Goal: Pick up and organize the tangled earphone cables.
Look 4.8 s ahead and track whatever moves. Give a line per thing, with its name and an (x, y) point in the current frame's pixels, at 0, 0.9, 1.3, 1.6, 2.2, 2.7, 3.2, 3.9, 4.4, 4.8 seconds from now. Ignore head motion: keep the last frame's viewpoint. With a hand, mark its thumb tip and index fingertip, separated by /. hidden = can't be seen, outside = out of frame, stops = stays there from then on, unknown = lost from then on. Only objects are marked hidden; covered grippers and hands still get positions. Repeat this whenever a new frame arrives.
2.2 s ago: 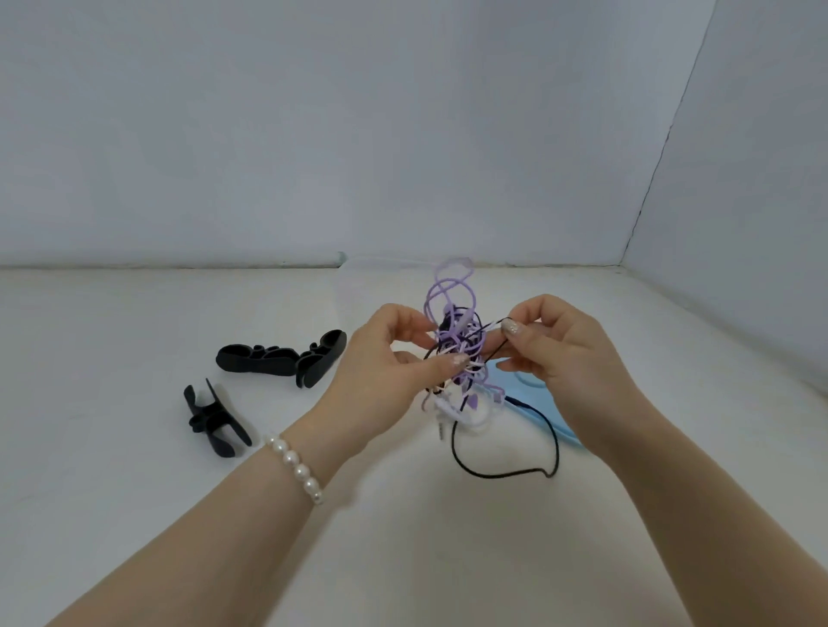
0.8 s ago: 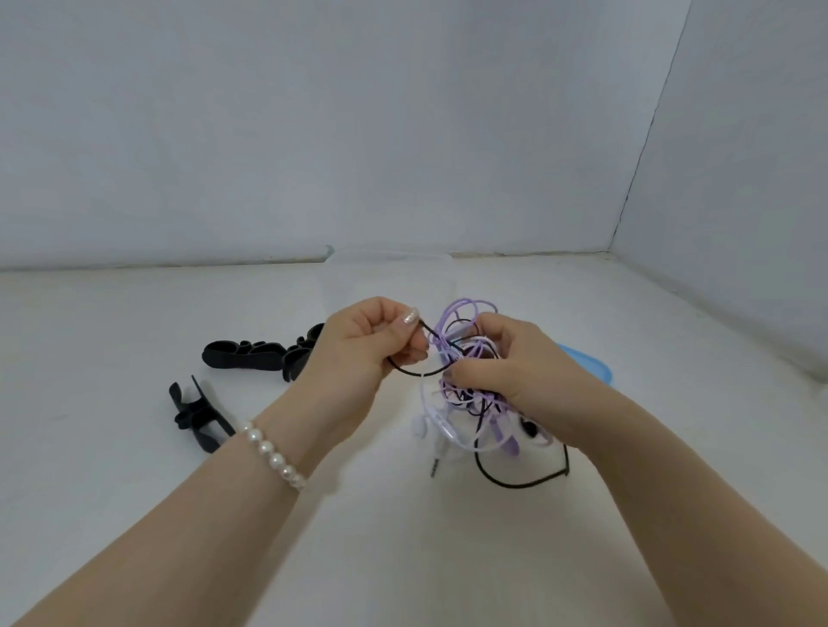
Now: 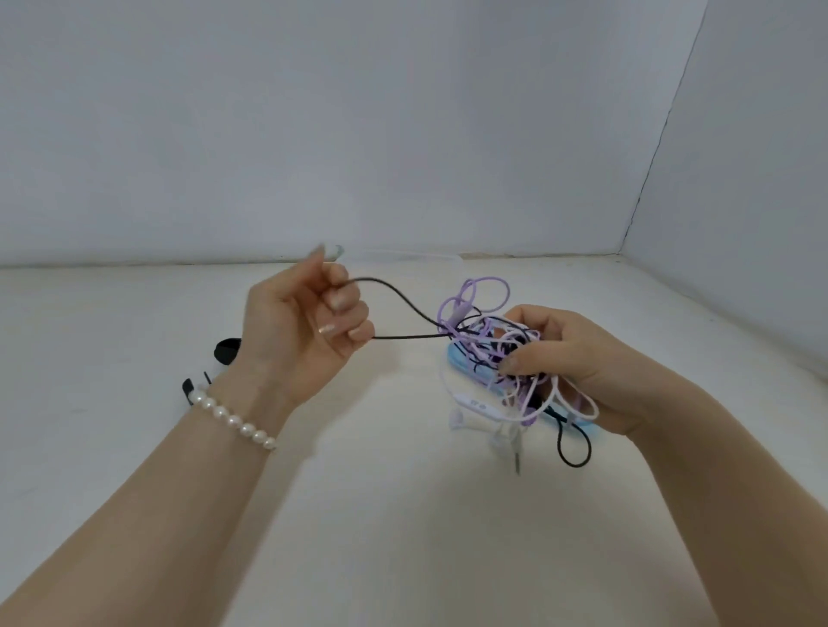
tangled bundle of purple, white and black earphones: (495, 356) (514, 372) (534, 371) (506, 362) (489, 366) (504, 389) (468, 380) (470, 385) (472, 384) (457, 377)
left hand: (339, 254)/(343, 276) (273, 232)/(270, 263) (358, 280)/(367, 313) (296, 251)/(307, 272) (418, 309)/(374, 324) (424, 363)/(429, 373) (428, 315)/(432, 334) (403, 298)/(410, 330) (457, 369)/(403, 335) (439, 348)/(423, 336)
right hand: (489, 377)/(492, 354) (501, 338)/(482, 355) (517, 332)/(508, 354) (505, 343)/(477, 348) (519, 365)/(499, 360) (506, 357)/(503, 368) (514, 355)/(490, 321) (475, 374)/(480, 359) (458, 393)/(475, 382) (462, 382)/(454, 378)

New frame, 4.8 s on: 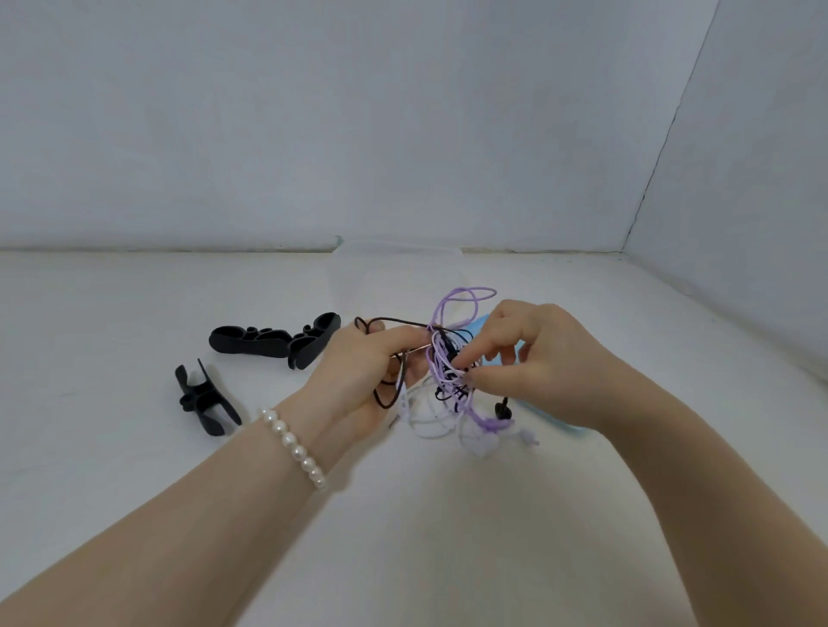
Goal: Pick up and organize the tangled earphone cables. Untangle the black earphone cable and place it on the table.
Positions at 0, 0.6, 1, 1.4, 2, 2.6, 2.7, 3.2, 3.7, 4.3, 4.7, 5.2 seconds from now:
tangled bundle of purple, white and black earphones: (453, 368) (488, 375) (469, 376) (499, 369) (530, 337) (484, 339) (468, 343) (462, 347) (438, 351) (347, 312) (421, 327) (431, 351)
left hand: (435, 339)/(420, 326) (422, 303)/(404, 329) (363, 274)/(363, 300) (385, 317)/(366, 314) (400, 277)/(406, 278) (489, 310)/(480, 342) (466, 314)/(458, 330) (425, 348)/(432, 344) (396, 352)/(419, 339) (334, 281)/(343, 291) (397, 304)/(409, 311) (421, 309)/(436, 328)
right hand: (457, 374)/(449, 369) (492, 375)/(498, 338) (486, 370)/(483, 358) (514, 342)/(515, 337) (536, 310)/(553, 296) (520, 342)/(520, 329) (516, 345)/(498, 342) (494, 327)/(502, 313) (626, 259)/(606, 211) (595, 311)/(648, 260) (550, 330)/(534, 302) (473, 340)/(474, 351)

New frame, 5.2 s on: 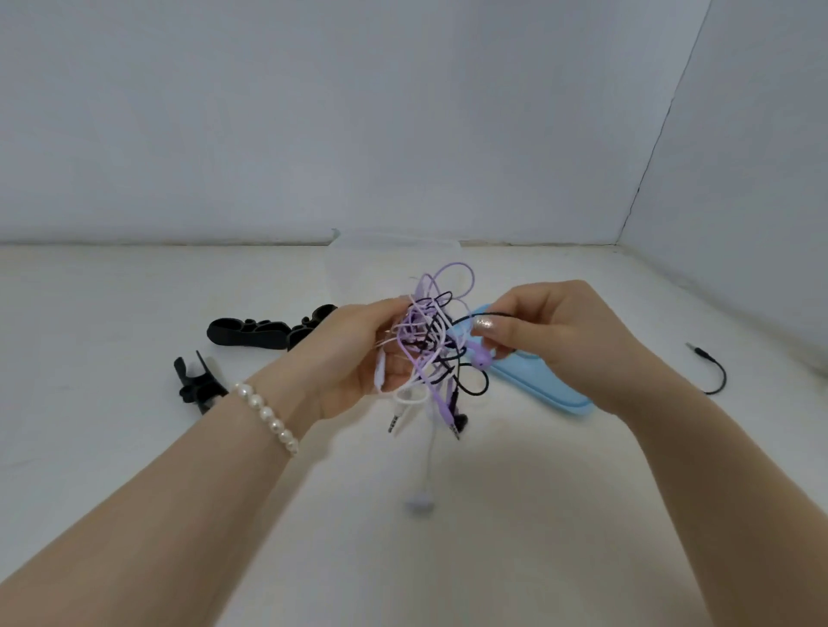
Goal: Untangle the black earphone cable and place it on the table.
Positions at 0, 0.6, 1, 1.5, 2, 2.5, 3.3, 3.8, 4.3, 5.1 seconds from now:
tangled bundle of purple, white and black earphones: (431, 341) (438, 383) (434, 371) (443, 322) (451, 328) (452, 337) (459, 366) (451, 375) (436, 367) (436, 353)
left hand: (420, 300)/(436, 319) (452, 379)/(476, 376) (447, 336)/(454, 345) (434, 361)/(459, 291) (454, 369)/(472, 292) (439, 332)/(462, 307) (460, 334)/(460, 347) (463, 322)/(424, 338) (444, 301)/(401, 325) (425, 300)/(394, 323)
right hand: (473, 329)/(474, 340) (466, 322)/(461, 327) (492, 309)/(506, 324) (497, 325)/(501, 335) (473, 328)/(472, 331) (489, 323)/(478, 315) (468, 342)/(470, 346) (466, 371)/(464, 342) (428, 358)/(458, 353) (471, 349)/(487, 332)

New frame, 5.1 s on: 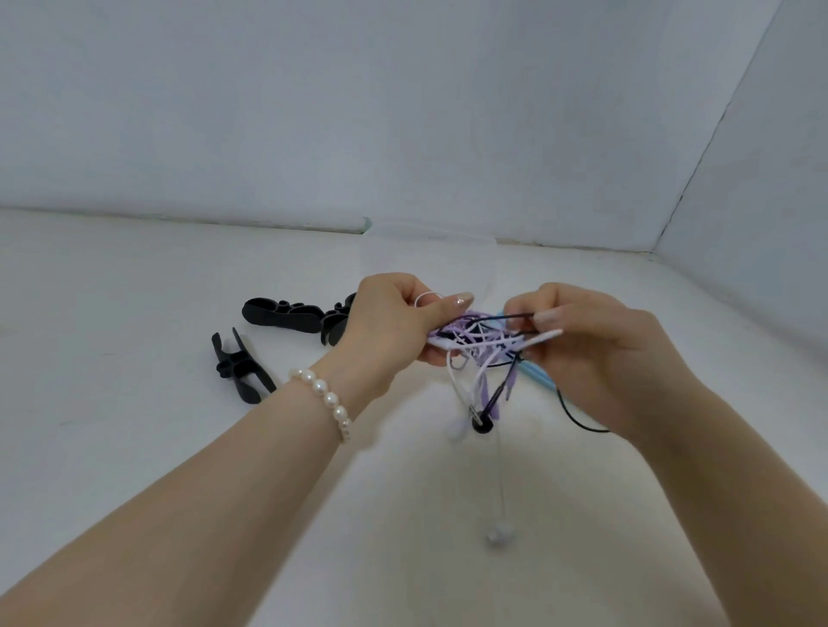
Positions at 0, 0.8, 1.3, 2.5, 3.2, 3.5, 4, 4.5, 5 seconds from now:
tangled bundle of purple, white and black earphones: (481, 346) (479, 355) (464, 357) (464, 373) (441, 338) (438, 336) (466, 328) (466, 344) (441, 336)
left hand: (468, 293)/(436, 313) (464, 306)/(432, 319) (455, 316)/(420, 324) (467, 327)/(435, 334) (440, 267)/(407, 291) (461, 297)/(434, 286) (496, 345)/(491, 288) (484, 317)/(465, 318) (431, 272)/(424, 305)
right hand: (527, 344)/(544, 328) (640, 264)/(594, 289) (686, 234)/(655, 278) (477, 338)/(500, 356) (569, 379)/(596, 372) (494, 344)/(506, 364) (515, 296)/(513, 316) (507, 325)/(519, 336) (570, 311)/(568, 320)

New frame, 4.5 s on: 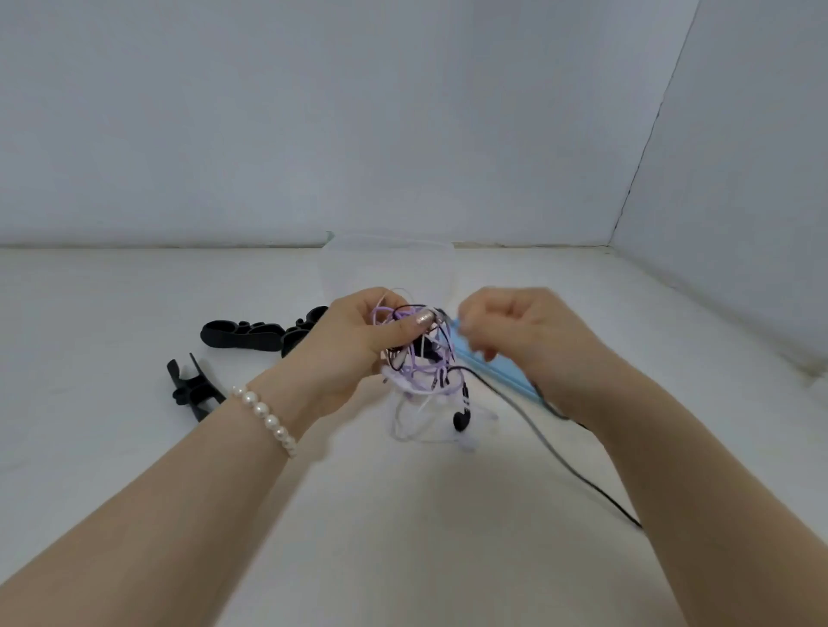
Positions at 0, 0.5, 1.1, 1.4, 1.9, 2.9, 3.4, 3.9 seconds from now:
tangled bundle of purple, white and black earphones: (417, 352) (399, 345) (400, 361) (424, 353) (423, 347) (427, 331) (435, 352) (419, 345)
left hand: (432, 324)/(416, 326) (384, 283)/(379, 316) (407, 324)/(434, 354) (412, 269)/(460, 348) (423, 343)/(451, 349) (433, 344)/(441, 331) (456, 333)/(445, 351) (412, 317)/(394, 323)
right hand: (454, 330)/(464, 340) (520, 311)/(522, 319) (475, 322)/(462, 323) (482, 292)/(491, 314) (461, 301)/(467, 325) (428, 333)/(458, 348) (470, 310)/(470, 313) (528, 281)/(555, 297)

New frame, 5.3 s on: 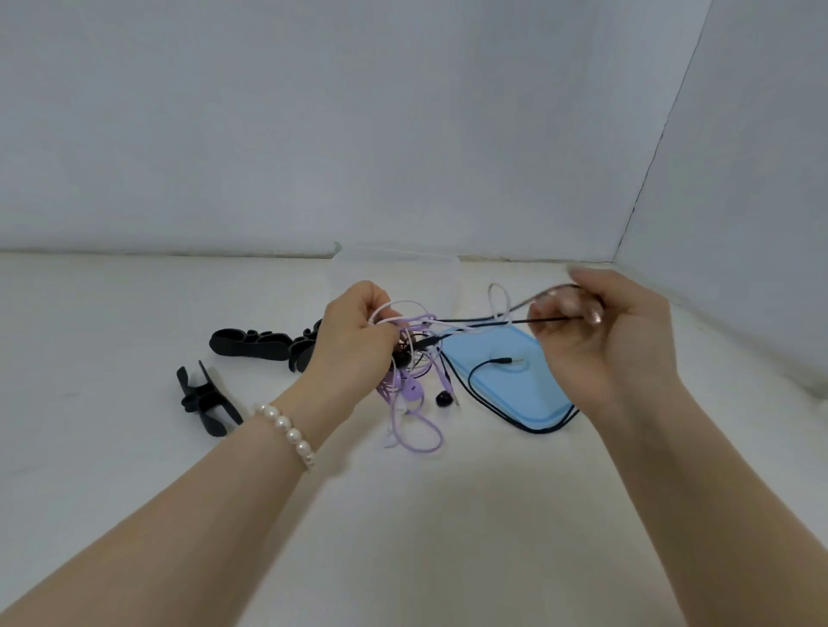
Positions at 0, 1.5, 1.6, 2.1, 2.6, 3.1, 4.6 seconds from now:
tangled bundle of purple, white and black earphones: (408, 358) (371, 354) (364, 346) (355, 355) (396, 372) (369, 354) (352, 339)
light blue plastic lid: (511, 371) (458, 367) (451, 366) (450, 369) (517, 374) stops
left hand: (381, 332)/(390, 321) (348, 321)/(367, 314) (345, 313)/(362, 304) (332, 332)/(339, 338) (387, 362)/(414, 368) (357, 327)/(383, 333) (335, 314)/(355, 300)
right hand: (561, 271)/(598, 306) (580, 261)/(556, 332) (535, 328)/(505, 370) (710, 268)/(717, 274) (633, 279)/(606, 240) (520, 392)/(509, 328) (623, 297)/(628, 317)

